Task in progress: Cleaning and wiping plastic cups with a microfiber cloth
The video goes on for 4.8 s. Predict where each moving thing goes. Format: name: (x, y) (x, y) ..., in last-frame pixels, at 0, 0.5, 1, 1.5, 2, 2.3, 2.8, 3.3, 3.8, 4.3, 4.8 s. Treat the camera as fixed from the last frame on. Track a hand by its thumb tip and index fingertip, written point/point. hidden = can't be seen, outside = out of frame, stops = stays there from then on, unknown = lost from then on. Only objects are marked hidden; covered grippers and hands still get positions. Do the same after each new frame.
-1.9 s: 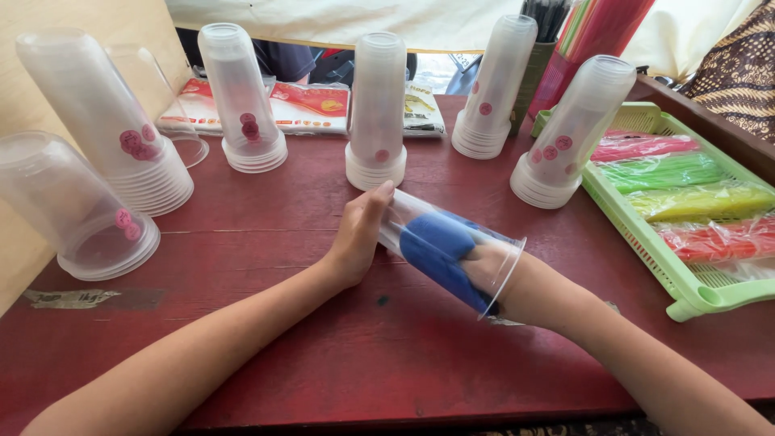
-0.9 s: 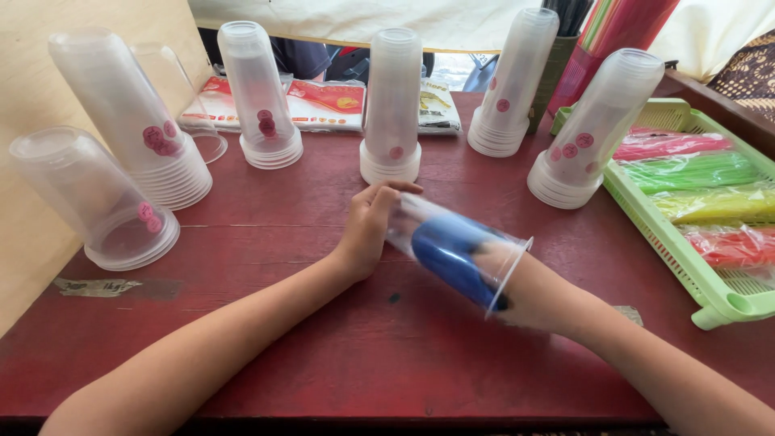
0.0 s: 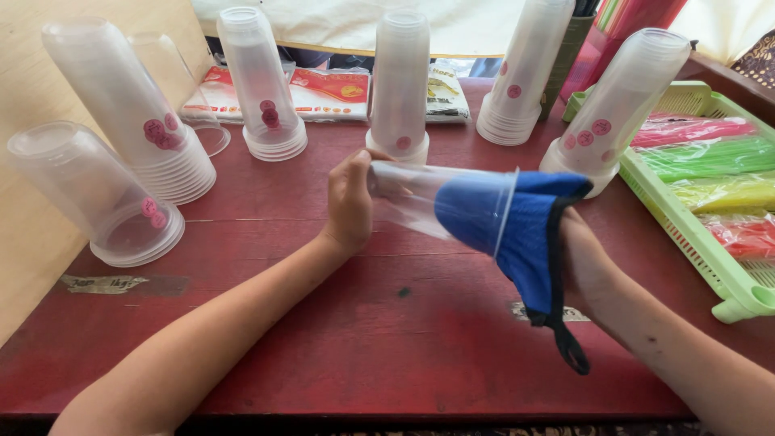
clear plastic cup with pink sticker: (441, 206) (409, 176) (410, 177) (415, 186) (415, 166) (417, 164) (413, 166) (414, 168) (433, 155) (446, 162) (437, 173)
blue microfiber cloth with black trim: (518, 230) (524, 198) (488, 149) (511, 170) (512, 163) (509, 159) (499, 148) (499, 150) (521, 135) (523, 137) (509, 148)
left hand: (366, 154)/(400, 166) (345, 146)/(377, 153) (338, 145)/(364, 150) (354, 152)/(374, 156) (353, 141)/(378, 146) (355, 136)/(380, 144) (342, 139)/(367, 144) (345, 141)/(369, 144) (395, 150)/(391, 137) (434, 211)/(417, 138) (421, 198)/(414, 137)
right hand: (542, 193)/(506, 194) (531, 174)/(527, 174) (502, 236)/(488, 198) (475, 210)/(486, 228) (504, 196)/(497, 175) (499, 198)/(488, 175) (494, 207)/(485, 154) (493, 209)/(486, 157) (514, 193)/(509, 145) (528, 192)/(515, 149) (520, 196)/(501, 171)

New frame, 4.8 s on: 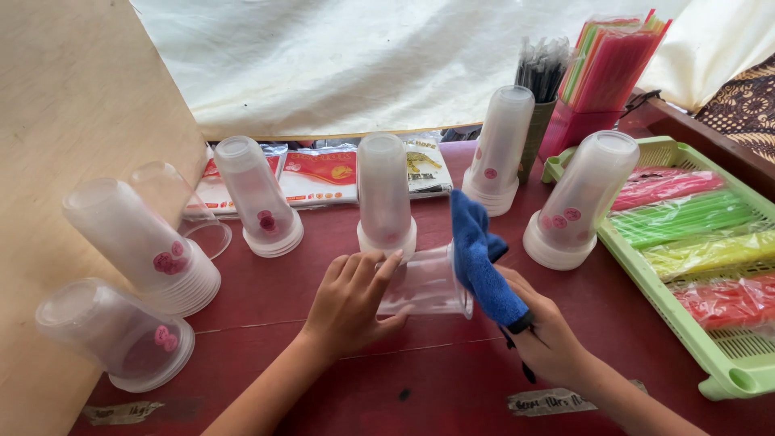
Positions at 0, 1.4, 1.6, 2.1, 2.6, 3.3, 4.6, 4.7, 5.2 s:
clear plastic cup with pink sticker: (421, 282) (421, 299) (418, 307) (424, 307) (420, 313) (418, 309) (439, 297) (445, 299) (476, 278)
blue microfiber cloth with black trim: (482, 260) (491, 294) (496, 299) (512, 291) (521, 281) (513, 280) (452, 341) stops
left hand: (409, 303)/(397, 254) (416, 302)/(422, 269) (409, 289)/(426, 276) (398, 279)/(425, 272) (396, 280)/(434, 272) (388, 271)/(433, 273) (419, 291)/(420, 267) (434, 314)/(435, 276) (463, 395)/(460, 308)
right hand: (496, 306)/(477, 282) (486, 324)/(483, 278) (491, 309)/(484, 284) (521, 275)/(513, 260) (544, 258)/(537, 247) (528, 249)/(529, 248) (455, 339)/(449, 278) (451, 343)/(452, 274) (464, 326)/(485, 261)

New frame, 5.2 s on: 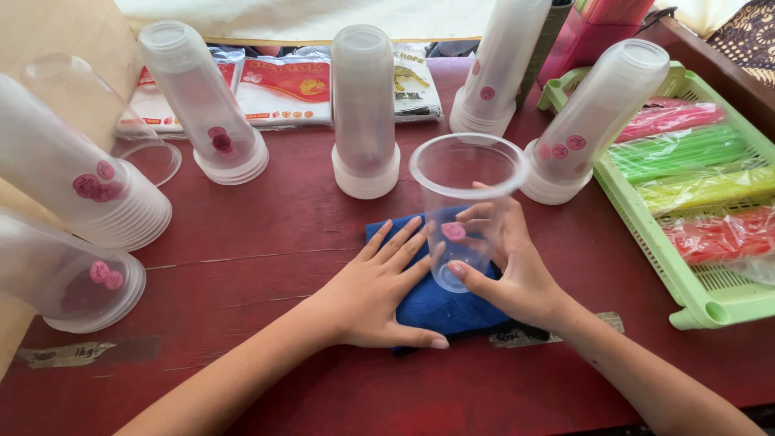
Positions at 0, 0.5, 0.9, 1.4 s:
clear plastic cup with pink sticker: (465, 216) (467, 243) (468, 260) (456, 234)
left hand: (444, 337)/(445, 248) (437, 330)/(415, 223) (437, 336)/(417, 229) (443, 334)/(415, 209)
right hand: (449, 267)/(476, 196) (440, 299)/(463, 214) (431, 317)/(451, 225) (465, 253)/(436, 215)

